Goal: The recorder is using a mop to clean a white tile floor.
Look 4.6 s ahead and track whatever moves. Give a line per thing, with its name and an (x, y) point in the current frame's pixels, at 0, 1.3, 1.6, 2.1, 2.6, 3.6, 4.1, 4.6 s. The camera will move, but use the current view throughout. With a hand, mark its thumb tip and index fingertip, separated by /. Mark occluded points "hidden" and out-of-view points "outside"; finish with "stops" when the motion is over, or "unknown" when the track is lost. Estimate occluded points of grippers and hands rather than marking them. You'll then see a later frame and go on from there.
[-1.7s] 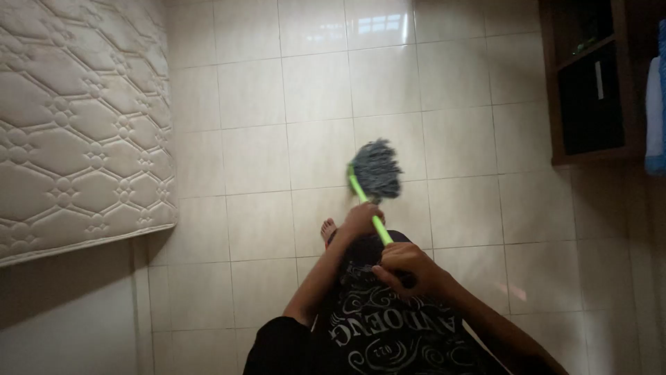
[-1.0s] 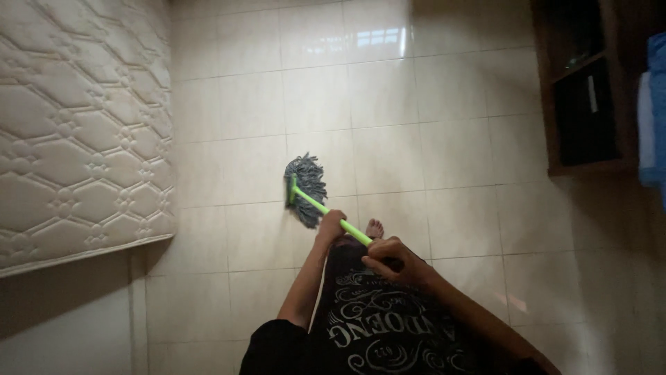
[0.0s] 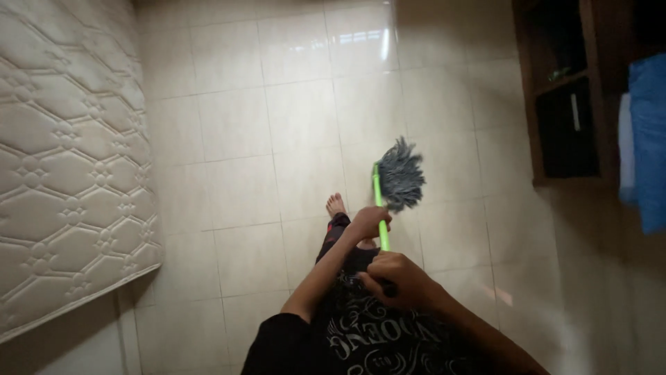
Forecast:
mop with green handle and gray strings: (378, 191) (333, 156) (364, 149) (306, 153) (270, 153) (336, 117) (227, 109) (278, 86)
left hand: (388, 228)/(383, 227) (365, 202)/(363, 201) (372, 190)/(372, 188) (334, 196)/(332, 192) (313, 182)/(310, 182) (351, 158)/(348, 158) (269, 149)/(271, 148) (321, 140)/(317, 136)
right hand: (364, 278)/(383, 283) (315, 232)/(335, 238) (305, 218)/(316, 223) (308, 213)/(326, 221) (317, 192)/(332, 196) (304, 167)/(323, 170) (260, 137)/(276, 137) (265, 130)/(285, 131)

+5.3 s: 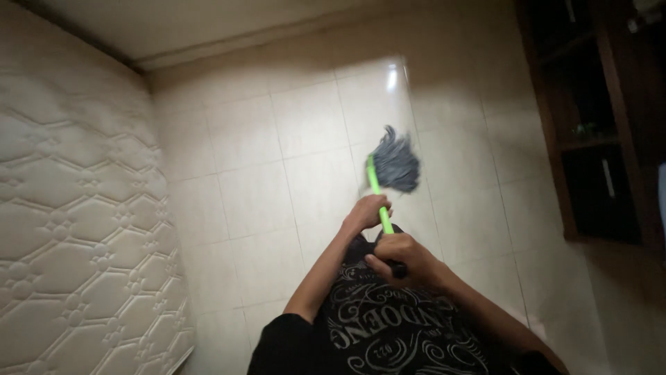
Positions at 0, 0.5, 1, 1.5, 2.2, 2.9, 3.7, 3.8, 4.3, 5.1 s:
mop with green handle and gray strings: (376, 183) (299, 164) (354, 104) (388, 68) (290, 102) (378, 66) (332, 83) (313, 90) (316, 105) (397, 98)
left hand: (391, 213)/(386, 212) (332, 187)/(331, 187) (383, 146)/(379, 149) (398, 118)/(395, 120) (324, 134)/(326, 133) (396, 116)/(391, 118) (358, 125)/(362, 121) (343, 128)/(344, 126) (357, 135)/(353, 137) (406, 146)/(400, 146)
right hand: (370, 260)/(393, 264) (357, 211)/(375, 210) (374, 142)/(398, 142) (363, 124)/(379, 127) (343, 110)/(354, 114) (364, 91)/(379, 94) (362, 94)/(378, 98) (359, 96)/(374, 101) (383, 109)/(395, 117) (369, 164)/(387, 167)

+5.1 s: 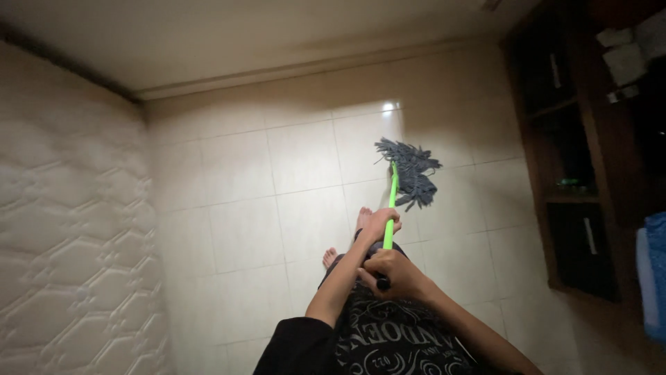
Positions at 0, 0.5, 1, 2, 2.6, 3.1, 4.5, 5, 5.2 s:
mop with green handle and gray strings: (394, 187) (335, 258) (289, 301) (431, 336) (335, 364) (363, 357) outside outside outside
left hand: (402, 226)/(396, 224) (357, 279)/(355, 277) (331, 302)/(329, 302) (433, 346)/(428, 343) (359, 360)/(359, 359) (399, 354)/(393, 354) (348, 373)/(347, 372) outside outside
right hand: (361, 274)/(380, 279) (331, 369)/(355, 372) outside outside outside outside outside outside outside

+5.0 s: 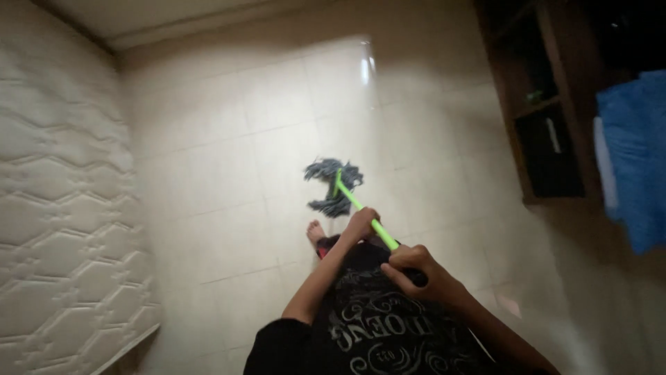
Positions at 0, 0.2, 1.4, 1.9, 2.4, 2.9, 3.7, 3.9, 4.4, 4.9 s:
mop with green handle and gray strings: (348, 194) (399, 188) (274, 221) (367, 197) (349, 212) (262, 232) (402, 234) (415, 232) (349, 251) (277, 263)
left hand: (379, 226)/(377, 225) (411, 222)/(408, 221) (318, 241)/(317, 237) (386, 235)/(380, 236) (369, 241)/(366, 239) (302, 246)/(300, 245) (417, 251)/(412, 252) (417, 255)/(412, 256) (372, 264)/(366, 264) (317, 275)/(316, 268)
right hand: (385, 269)/(404, 273) (406, 276)/(426, 281) (326, 286)/(336, 282) (349, 307)/(364, 313) (329, 304)/(349, 311) (306, 292)/(319, 294) (415, 335)/(435, 341) (402, 338)/(419, 342) (378, 338)/(400, 339) (336, 343)/(356, 341)

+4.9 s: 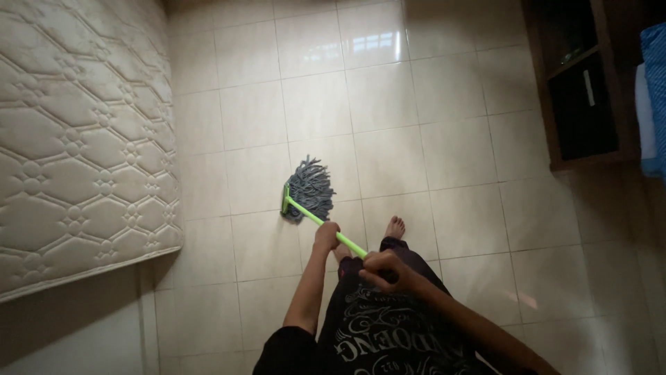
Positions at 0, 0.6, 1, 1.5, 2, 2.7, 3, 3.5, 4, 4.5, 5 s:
mop with green handle and gray strings: (306, 211) (395, 204) (395, 201) (330, 217) (337, 221) (435, 227) (397, 236) (315, 239) (366, 249) (418, 254) (358, 263)
left hand: (340, 238)/(340, 231) (415, 239)/(414, 237) (406, 239)/(400, 239) (356, 244)/(357, 242) (371, 247)/(369, 247) (441, 258)/(435, 258) (410, 267)/(410, 264) (349, 259)/(348, 259) (402, 279)/(400, 274) (421, 283)/(420, 276) (376, 289)/(380, 283)
right hand: (362, 274)/(381, 274) (397, 285)/(413, 291) (374, 292)/(393, 295) (355, 286)/(378, 290) (376, 296)/(384, 291) (426, 324)/(443, 329) (416, 332)/(440, 337) (372, 313)/(387, 317) (408, 339)/(420, 340) (383, 350)/(399, 355) (367, 362)/(389, 366)

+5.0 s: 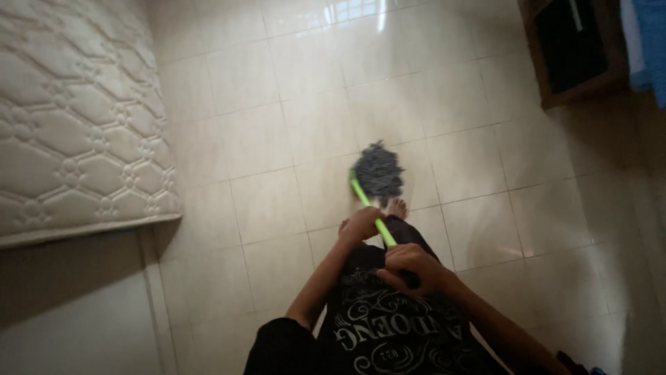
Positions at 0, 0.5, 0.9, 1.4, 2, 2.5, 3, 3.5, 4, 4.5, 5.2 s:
mop with green handle and gray strings: (362, 195) (309, 202) (388, 197) (436, 193) (323, 223) (327, 224) (421, 216) (401, 229) (317, 247) (354, 235) (453, 230)
left hand: (381, 227)/(384, 222) (348, 222)/(345, 222) (415, 228)/(413, 223) (441, 227)/(434, 227) (348, 244)/(349, 240) (361, 247)/(358, 245) (432, 245)/(429, 241) (413, 255)/(410, 252) (349, 261)/(350, 260) (384, 253)/(385, 247) (456, 258)/(449, 258)
right hand: (381, 274)/(403, 274) (370, 253)/(384, 249) (433, 267)/(446, 269) (437, 288)/(454, 292) (365, 281)/(385, 282) (375, 290)/(391, 294) (417, 310)/(431, 316) (397, 328)/(420, 331) (374, 314)/(390, 315) (435, 305)/(443, 301) (454, 341)/(468, 346)

